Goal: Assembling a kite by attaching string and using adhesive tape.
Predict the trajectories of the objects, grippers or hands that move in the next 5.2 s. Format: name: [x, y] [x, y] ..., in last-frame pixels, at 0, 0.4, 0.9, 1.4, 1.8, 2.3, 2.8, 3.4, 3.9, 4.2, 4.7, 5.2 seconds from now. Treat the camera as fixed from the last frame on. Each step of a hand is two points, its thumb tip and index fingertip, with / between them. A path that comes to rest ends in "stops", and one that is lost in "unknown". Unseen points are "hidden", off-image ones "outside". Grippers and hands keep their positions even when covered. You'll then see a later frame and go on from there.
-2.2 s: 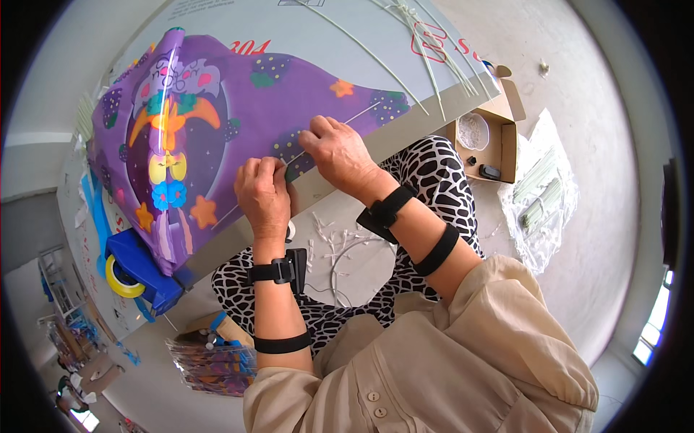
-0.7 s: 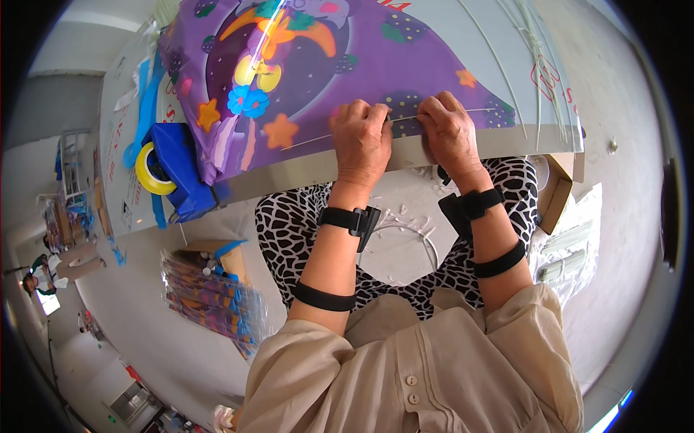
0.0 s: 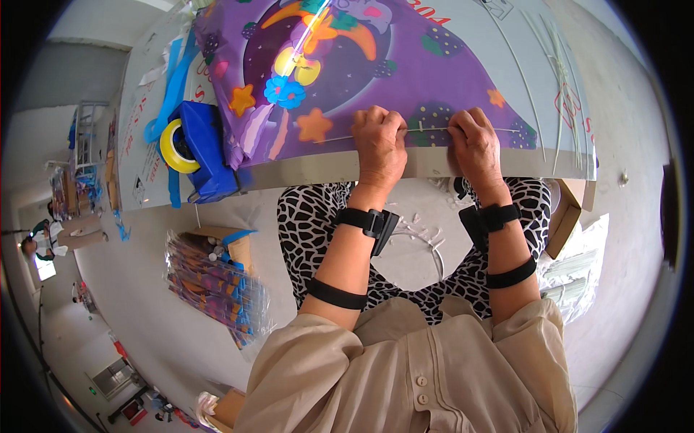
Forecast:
left hand: [399, 130]/[402, 128] [403, 132]/[404, 125] [409, 131]/[410, 120] [410, 132]/[411, 120] [414, 135]/[415, 121] [409, 132]/[410, 122] [397, 131]/[398, 131] [397, 130]/[399, 129] [398, 129]/[399, 131] [396, 130]/[398, 130] [396, 132]/[399, 130] [405, 132]/[407, 128]
right hand: [455, 128]/[457, 124] [451, 129]/[450, 124] [453, 131]/[450, 122] [454, 130]/[448, 121] [454, 131]/[450, 120] [455, 130]/[452, 120] [434, 131]/[432, 125] [430, 130]/[429, 125] [429, 131]/[427, 126] [428, 128]/[430, 126] [529, 124]/[525, 122] [500, 124]/[503, 121]

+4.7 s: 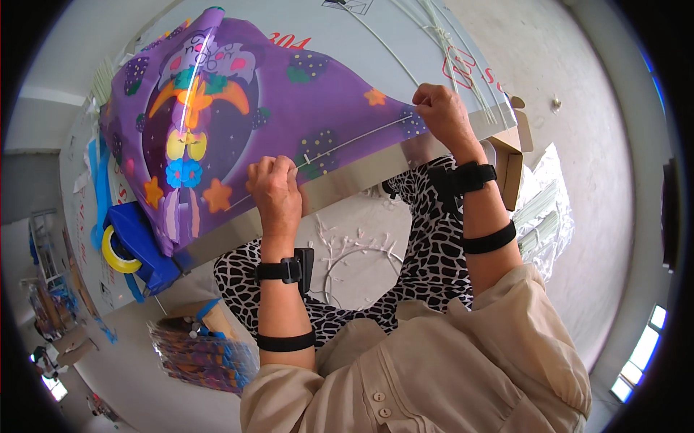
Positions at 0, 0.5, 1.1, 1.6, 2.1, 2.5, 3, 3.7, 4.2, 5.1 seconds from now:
thin plain white rod: [394, 55] [394, 55] [394, 55] [394, 55] [394, 55] [394, 55] [385, 46] [201, 277] [194, 309] [227, 354]
blue tape dispenser with yellow roll: [137, 248] [137, 248] [137, 248] [137, 248] [137, 248] [137, 248] [137, 248] [142, 240] [138, 232] [137, 234]
left hand: [292, 171]/[292, 169] [300, 168]/[299, 164] [301, 166]/[301, 164] [305, 165]/[305, 164] [303, 165]/[303, 164] [304, 165]/[303, 164] [307, 168]/[303, 164] [179, 265]/[150, 279] [169, 253]/[149, 260] [165, 298]/[169, 304]
right hand: [422, 105]/[419, 104] [390, 120]/[392, 116] [333, 149]/[335, 147] [335, 149]/[334, 148] [332, 149]/[335, 148] [332, 150]/[333, 148] [424, 92]/[429, 89] [286, 286]/[287, 285] [274, 320]/[275, 318] [264, 344]/[268, 344]

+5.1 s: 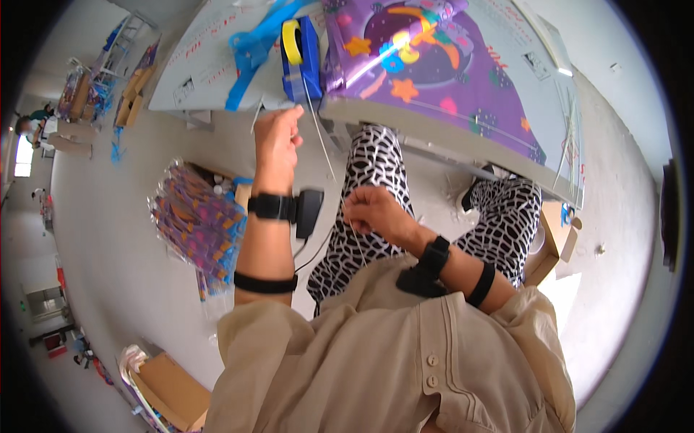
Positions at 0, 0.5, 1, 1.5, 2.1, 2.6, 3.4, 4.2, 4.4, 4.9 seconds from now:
thin plain white rod: [334, 179] [334, 185] [347, 59] [336, 46] stops
long strip of clear tape: [295, 100] [316, 181] [313, 174] [315, 178] [303, 181] [314, 178] [461, 187] [471, 126] stops
left hand: [300, 106]/[295, 114] [342, 256]/[342, 262] [329, 270]/[330, 271] [331, 278]/[331, 270] [312, 291]/[310, 285] [314, 291]/[312, 288] [332, 207]/[328, 207] [366, 92]/[363, 94] stops
right hand: [346, 211]/[347, 214] [341, 203]/[341, 206] [369, 91]/[369, 94] [322, 70]/[329, 76] [297, 93]/[302, 99] [308, 96]/[308, 97] [547, 189]/[550, 193] [537, 154]/[537, 156] [534, 155]/[534, 157] [532, 157]/[532, 159]

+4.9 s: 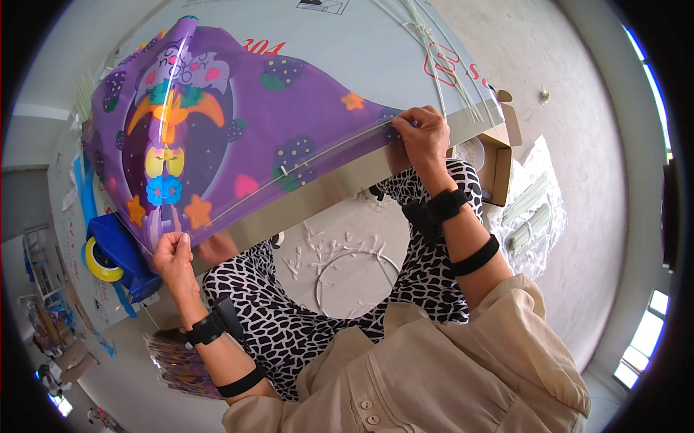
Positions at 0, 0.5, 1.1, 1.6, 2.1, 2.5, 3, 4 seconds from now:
left hand: [184, 234]/[185, 237] [186, 233]/[186, 237] [187, 232]/[187, 235] [187, 231]/[187, 233] [201, 228]/[198, 230] [207, 224]/[200, 229] stops
right hand: [397, 122]/[399, 122] [398, 122]/[401, 125] [397, 121]/[400, 124] [395, 120]/[400, 123] [400, 116]/[407, 118] [401, 115]/[408, 117] stops

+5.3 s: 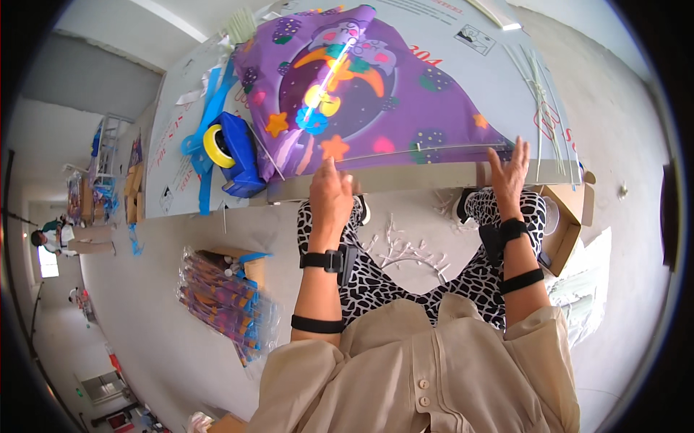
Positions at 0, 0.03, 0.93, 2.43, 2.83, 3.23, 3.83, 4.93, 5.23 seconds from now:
small piece of clear tape: hidden hidden hidden hidden hidden [232, 191] [264, 211] [414, 137] [418, 139]
small piece of clear tape: hidden hidden hidden hidden hidden hidden [255, 210] [393, 126] [398, 126]
left hand: [340, 177]/[323, 159] [337, 177]/[322, 160] [217, 188]/[218, 189] [224, 184]/[209, 184] [216, 174]/[203, 173] [226, 194]/[222, 198] [257, 214]/[254, 207] [395, 138]/[396, 133] [397, 138]/[400, 134]
right hand: [485, 152]/[514, 137] [490, 151]/[519, 138] [456, 174]/[460, 175] [460, 170]/[463, 170] [459, 170]/[461, 169] [458, 168]/[461, 167] [459, 169]/[460, 168] [438, 152]/[436, 152] [437, 152]/[436, 152]

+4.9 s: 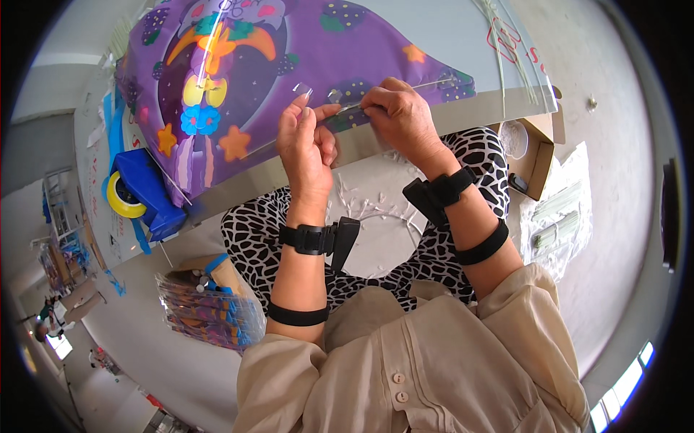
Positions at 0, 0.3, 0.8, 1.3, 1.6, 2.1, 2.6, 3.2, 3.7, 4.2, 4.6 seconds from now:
small piece of clear tape: [334, 96] [340, 97] [348, 106] [343, 110] hidden hidden hidden hidden hidden hidden hidden
small piece of clear tape: [303, 90] [309, 88] [313, 89] [313, 90] [308, 78] [295, 103] [321, 113] [322, 113] [323, 113] [322, 112] hidden
left hand: [307, 107]/[310, 97] [311, 105]/[316, 96] [316, 103]/[321, 97] [316, 101]/[322, 98] [326, 99]/[305, 78] [292, 119]/[291, 108] [309, 122]/[322, 120] [313, 124]/[325, 121] [319, 123]/[322, 118] [317, 119]/[313, 114] [347, 140]/[326, 111]
right hand: [372, 106]/[369, 106] [371, 106]/[369, 107] [371, 106]/[369, 107] [355, 113]/[368, 105] [349, 111]/[369, 102] [340, 98]/[369, 95] [340, 91]/[367, 96] [342, 101]/[368, 97] [338, 122]/[364, 103] stops

